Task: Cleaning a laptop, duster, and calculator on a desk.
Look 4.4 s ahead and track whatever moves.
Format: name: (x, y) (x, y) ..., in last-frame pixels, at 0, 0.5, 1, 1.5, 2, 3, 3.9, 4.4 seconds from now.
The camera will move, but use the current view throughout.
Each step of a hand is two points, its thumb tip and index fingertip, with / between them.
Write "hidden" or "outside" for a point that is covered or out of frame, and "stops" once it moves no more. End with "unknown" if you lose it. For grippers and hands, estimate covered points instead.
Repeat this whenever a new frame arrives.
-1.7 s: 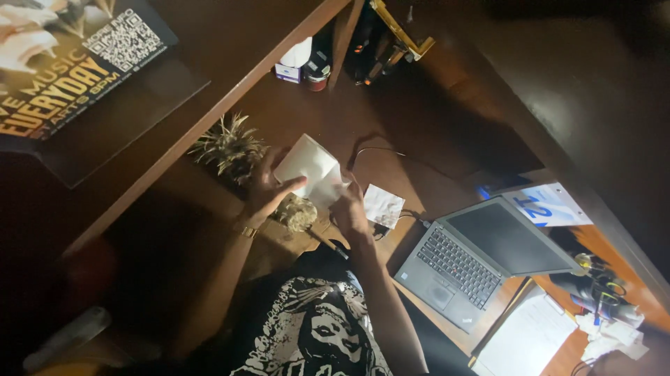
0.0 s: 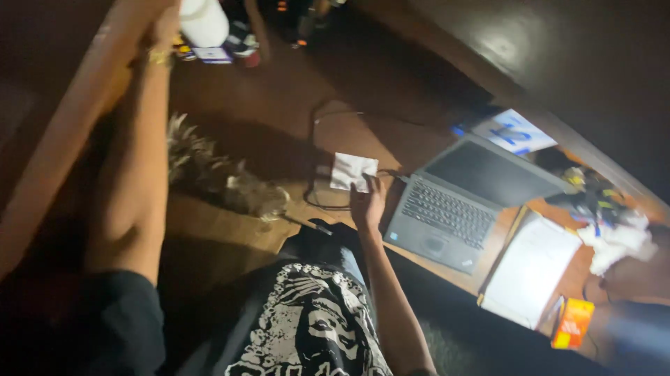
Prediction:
white toilet paper roll: (195, 8) (170, 5) stops
white folded tissue: (354, 172) (355, 173) (409, 222) (472, 257) (470, 252) (460, 198) (437, 212) (411, 190)
left hand: outside (175, 80)/(121, 76) (386, 232)/(393, 211) (398, 231)/(400, 193) (398, 231)/(399, 193) (389, 230)/(390, 192) (389, 230)/(391, 192) (385, 232)/(385, 196)
right hand: (353, 184)/(364, 174) (357, 180)/(367, 172) (378, 237)/(391, 219) (450, 256)/(469, 250) (448, 256)/(465, 245) (437, 203)/(458, 193) (413, 226)/(423, 211) (405, 215)/(406, 199)

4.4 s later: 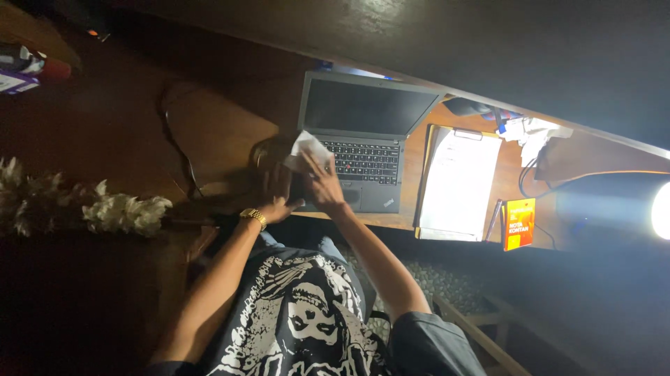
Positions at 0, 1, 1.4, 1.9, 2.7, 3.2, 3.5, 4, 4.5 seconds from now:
white folded tissue: (307, 151) (411, 90) (382, 89) (330, 78) (379, 91) (394, 110) (405, 118) (317, 121) (348, 151)
left hand: (303, 202)/(288, 165) (308, 86)/(300, 62) (308, 90)/(296, 61) (294, 79)/(294, 63) (290, 82)/(285, 70) (299, 111)/(289, 94) (304, 160)/(295, 145) (262, 195)/(252, 185) (315, 184)/(297, 172)
right hand: (310, 179)/(305, 162) (393, 96)/(417, 82) (360, 101)/(387, 82) (295, 107)/(320, 77) (334, 103)/(367, 87) (381, 136)/(387, 114) (374, 135)/(390, 116) (313, 134)/(319, 131) (416, 182)/(412, 197)

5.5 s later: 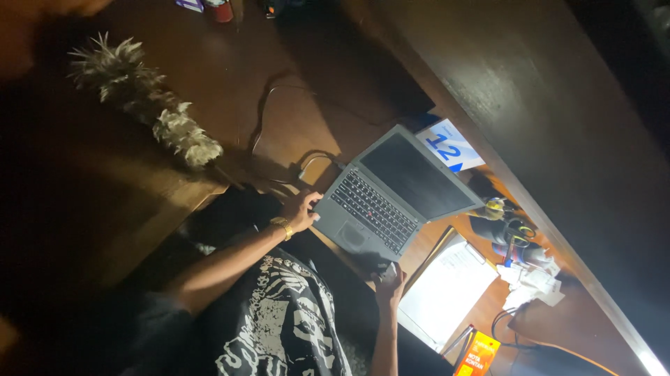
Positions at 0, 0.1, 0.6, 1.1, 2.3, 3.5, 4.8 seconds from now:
white folded tissue: (387, 273) (385, 268) (367, 229) hidden hidden hidden hidden
black laptop: (387, 198) (382, 193) (357, 150) (359, 155) (356, 164) stops
feather duster: (155, 110) (155, 110) (155, 110) (174, 113) (247, 253) (435, 360) (474, 325)
clipboard with papers: (447, 291) (447, 291) (447, 291) (447, 291) (447, 291) (447, 291) (419, 255)
left hand: (318, 216)/(321, 198) (313, 213)/(316, 194) (284, 177)/(285, 158) (219, 153)/(175, 145) (182, 205)/(181, 203) (349, 309)/(339, 305) (370, 270)/(350, 265)
right hand: (372, 273)/(396, 261) (370, 270)/(392, 256) (353, 230)/(371, 215) (333, 209)/(341, 203) (319, 288)/(313, 276) (354, 374)/(363, 367) (423, 367)/(421, 370)

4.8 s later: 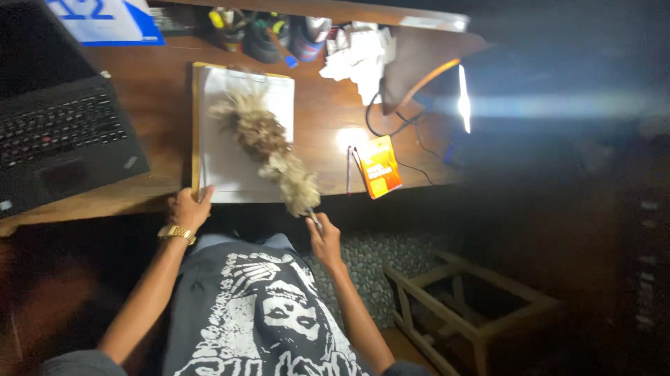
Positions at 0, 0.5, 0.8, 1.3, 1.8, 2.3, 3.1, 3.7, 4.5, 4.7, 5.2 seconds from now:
white folded tissue: hidden hidden hidden hidden (320, 207) (303, 199) (284, 197) (303, 194) (329, 189) (285, 215) (306, 214)
feather duster: (270, 154) (228, 147) (220, 150) (216, 157) (239, 129) (239, 129) (239, 129) (247, 131) (332, 134) (332, 142) (332, 142)
orange receipt book: (379, 166) (379, 166) (378, 169) (378, 172) (308, 167) (262, 178) (245, 185) (214, 192) (245, 181) (257, 175) (283, 184)
left hand: (215, 190)/(200, 201) (259, 178)/(261, 178) (248, 181)/(253, 184) (251, 182)/(240, 190) (256, 180)/(246, 167) (243, 171)/(245, 165) (221, 174)/(234, 168) (198, 181)/(204, 173) (232, 172)/(235, 169) (243, 168)/(247, 165) (254, 158)/(250, 160)
right hand: (310, 220)/(314, 222) (317, 206)/(321, 209) (379, 189)/(376, 198) (375, 195)/(377, 195) (312, 199)/(315, 191) (286, 197)/(297, 187) (278, 193)/(278, 184) (279, 184)/(293, 164) (316, 179)/(336, 178) (284, 194)/(283, 192) (295, 203)/(296, 199)

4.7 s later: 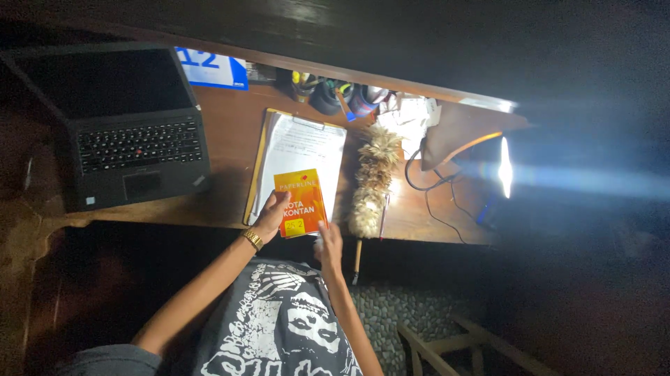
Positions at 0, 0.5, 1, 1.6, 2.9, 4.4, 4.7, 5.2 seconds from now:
white folded tissue: (318, 244) (338, 246) (327, 231) (316, 211) (320, 202) (290, 205) (297, 214) (302, 221)
clipboard with papers: (297, 172) (297, 172) (294, 175) (288, 194) (289, 197) (287, 188) stops
orange receipt book: (300, 203) (323, 214) (321, 195) (304, 178) (307, 169) stops
dark red pen: (384, 213) (384, 213) (384, 213) (384, 213) (384, 213) (279, 174) (281, 172) (287, 155)
left hand: (288, 195)/(291, 193) (297, 188)/(293, 190) (303, 127)/(309, 119) (287, 140)/(294, 133) (292, 144)/(295, 139) (285, 191)/(284, 195) (286, 173)/(282, 180) (289, 165)/(283, 167)
right hand: (321, 224)/(320, 222) (329, 234)/(331, 231) (325, 218)/(327, 215) (309, 199)/(309, 199) (313, 187)/(313, 190) (278, 198)/(281, 193) (287, 210)/(291, 205) (295, 217)/(297, 211)

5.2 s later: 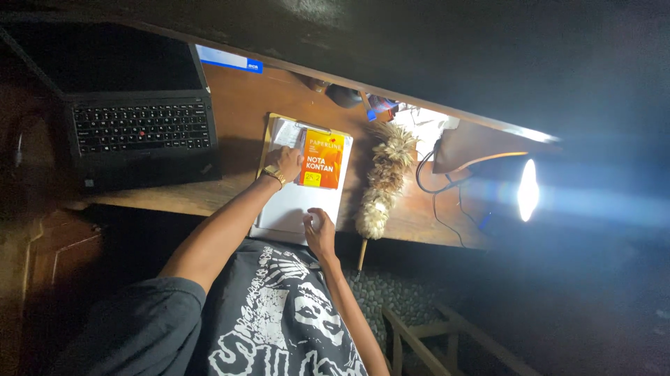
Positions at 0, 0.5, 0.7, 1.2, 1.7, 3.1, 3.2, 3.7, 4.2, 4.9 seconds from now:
white folded tissue: (314, 220) (330, 222) (329, 222) (320, 229) (341, 231) hidden hidden hidden (484, 283) hidden
feather duster: (384, 183) (384, 183) (384, 183) (384, 183) (384, 183) (368, 176) (363, 174) (437, 228) (493, 245) (541, 279)
black desk lamp: (507, 188) (507, 188) (507, 188) (507, 188) (536, 185) (561, 197) stops
left hand: (301, 158)/(295, 159) (301, 169)/(295, 170) (322, 223)/(325, 218) (326, 227)/(329, 231) (346, 229)/(347, 232) (368, 228)/(347, 222) (363, 234)/(345, 236) (441, 293)/(433, 291) (489, 292)/(478, 285) (541, 218)/(538, 205)
right hand: (308, 216)/(309, 210) (329, 221)/(326, 211) (337, 224)/(336, 209) (393, 226)/(398, 223) (542, 177)/(579, 197) (536, 249)/(583, 252) (506, 267)/(532, 260) (475, 299)/(468, 292) (487, 286)/(485, 281) (530, 309)/(526, 319)

